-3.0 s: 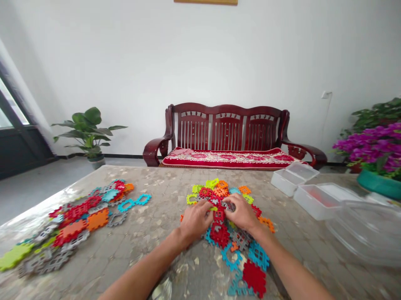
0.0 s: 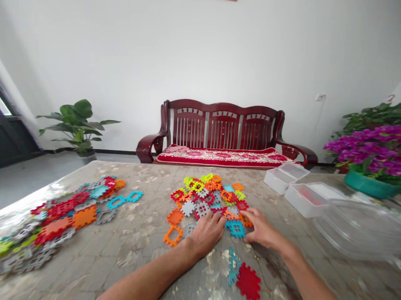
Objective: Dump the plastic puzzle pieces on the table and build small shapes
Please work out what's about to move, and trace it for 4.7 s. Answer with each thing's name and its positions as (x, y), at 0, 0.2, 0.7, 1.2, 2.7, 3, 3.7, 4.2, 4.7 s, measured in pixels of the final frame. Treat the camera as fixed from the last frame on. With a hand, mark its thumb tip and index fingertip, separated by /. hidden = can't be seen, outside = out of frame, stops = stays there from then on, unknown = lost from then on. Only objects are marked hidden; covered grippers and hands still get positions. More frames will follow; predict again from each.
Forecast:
pile of colorful plastic puzzle pieces: (212, 205) (212, 204) (212, 201) (210, 200) (208, 196) stops
red square puzzle piece: (249, 282) (249, 282) (249, 282) (249, 282) (249, 282) (250, 273) (200, 195) hidden hidden
teal triangle puzzle piece: (234, 266) (234, 266) (234, 266) (234, 266) (234, 266) (234, 266) (234, 266) (217, 248) (211, 217)
left hand: (223, 228)/(224, 226) (222, 221)/(222, 220) (227, 222)/(219, 202) (224, 224)/(222, 213) (244, 278)/(250, 238) (251, 293)/(254, 266) (202, 199)/(206, 192) (220, 263)/(224, 246) (209, 222)/(210, 219)
right hand: (247, 240)/(240, 212) (246, 230)/(241, 214) (249, 224)/(244, 207) (231, 222)/(230, 206) unknown

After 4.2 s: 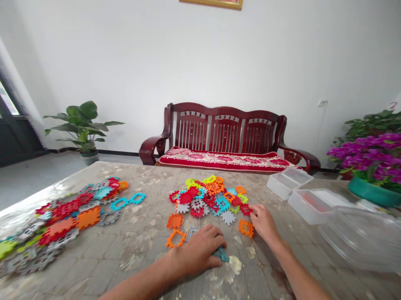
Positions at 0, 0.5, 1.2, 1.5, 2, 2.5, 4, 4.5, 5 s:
pile of colorful plastic puzzle pieces: (69, 217) (69, 217) (69, 217) (69, 217) (69, 217) (69, 217) (73, 218) (89, 216) (108, 214)
teal triangle puzzle piece: (221, 254) (214, 222) hidden hidden hidden hidden (184, 215) stops
left hand: (224, 269)/(228, 252) (213, 227)/(213, 224) (188, 246)/(193, 227) (185, 237)/(186, 229) (180, 233)/(180, 221) (179, 228)/(177, 215) (54, 201)/(58, 198) (102, 205)/(106, 197) (123, 184)/(128, 188)
right hand: (252, 214)/(246, 207) (247, 213)/(247, 203) (246, 233)/(237, 218) (248, 231)/(239, 223) (234, 196)/(232, 187) (227, 214)/(218, 215) (227, 218)/(223, 217) stops

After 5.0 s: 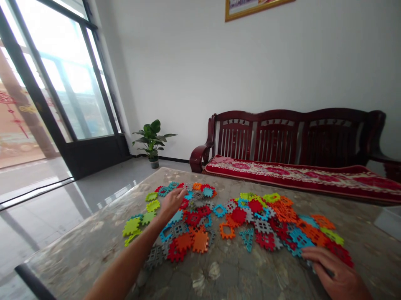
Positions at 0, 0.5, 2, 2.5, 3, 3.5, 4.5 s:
pile of colorful plastic puzzle pieces: (279, 222) (279, 222) hidden (262, 225) (246, 228) (246, 226) (249, 224)
pile of colorful plastic puzzle pieces: (179, 220) (180, 220) (184, 234) (179, 236) (191, 234) (202, 232) (213, 227)
left hand: (185, 191)/(188, 195) (190, 186)/(185, 183) (168, 186)/(171, 183) (158, 198)/(160, 196) (187, 201)/(188, 197) (184, 187)/(182, 185) (214, 192)/(211, 190)

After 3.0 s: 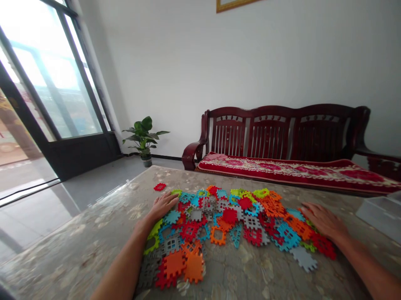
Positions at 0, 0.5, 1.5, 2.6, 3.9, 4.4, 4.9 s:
pile of colorful plastic puzzle pieces: (237, 223) (237, 222) (240, 220) (240, 221) (242, 223) (249, 224) (246, 224)
pile of colorful plastic puzzle pieces: (179, 233) (190, 231) (201, 225) (187, 242) (191, 243) (209, 246) (210, 250)
left hand: (177, 199)/(178, 195) (173, 185)/(172, 183) (204, 189)/(202, 188) (186, 229)/(183, 209) (199, 208)/(195, 207) (230, 201)/(227, 196) (225, 216)/(224, 204)
right hand: (304, 210)/(303, 205) (303, 210)/(302, 205) (303, 210)/(301, 205) (209, 240)/(207, 216) (206, 230)/(199, 212) (233, 216)/(225, 196) (253, 230)/(245, 208)

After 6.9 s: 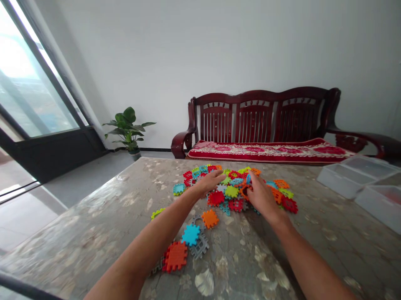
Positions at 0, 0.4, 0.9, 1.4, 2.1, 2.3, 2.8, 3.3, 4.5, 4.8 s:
pile of colorful plastic puzzle pieces: (187, 238) (187, 238) (191, 229) (203, 216) (205, 227) (204, 226) (208, 221) (216, 189) hidden hidden
lime green frame puzzle piece: hidden hidden hidden hidden hidden hidden hidden (194, 211) (206, 207) (195, 201)
orange square puzzle piece: (176, 256) (176, 256) (192, 239) (201, 242) (201, 242) (201, 242) (201, 242) (201, 242) (201, 242) (204, 232)
left hand: (228, 177)/(226, 173) (163, 253)/(176, 202) (184, 244)/(186, 211) (200, 211)/(200, 206) (193, 246)/(202, 205) (195, 242)/(205, 208) (199, 222)/(200, 209) (207, 190)/(206, 180) (207, 218)/(205, 206) (202, 208)/(197, 204)
right hand: (246, 188)/(245, 169) (209, 230)/(206, 196) (202, 232)/(199, 210) (210, 217)/(206, 199) (220, 234)/(212, 205) (220, 243)/(210, 218) (223, 226)/(219, 223) (229, 193)/(226, 185) (225, 230)/(219, 223) (206, 237)/(204, 226)

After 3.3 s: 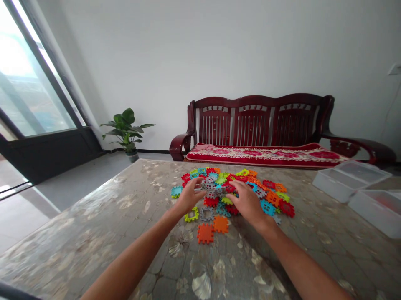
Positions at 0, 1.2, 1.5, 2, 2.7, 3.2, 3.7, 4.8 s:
lime green frame puzzle piece: (192, 214) (204, 210) (193, 204) (191, 210) (204, 223) stops
orange square puzzle piece: (206, 233) (206, 233) (202, 234) (203, 232) (242, 205) stops
left hand: (205, 193)/(205, 183) (204, 221)/(203, 209) (200, 210)/(195, 207) (199, 206)/(195, 207) (184, 179)/(184, 176) (186, 178)/(187, 177) (200, 169)/(203, 171) (219, 172)/(221, 169)
right hand: (227, 196)/(224, 188) (223, 233)/(216, 226) (204, 240)/(202, 229) (203, 248)/(204, 226) (271, 179)/(271, 176) (273, 188)/(271, 179) (254, 176)/(250, 174) (247, 179)/(242, 168)

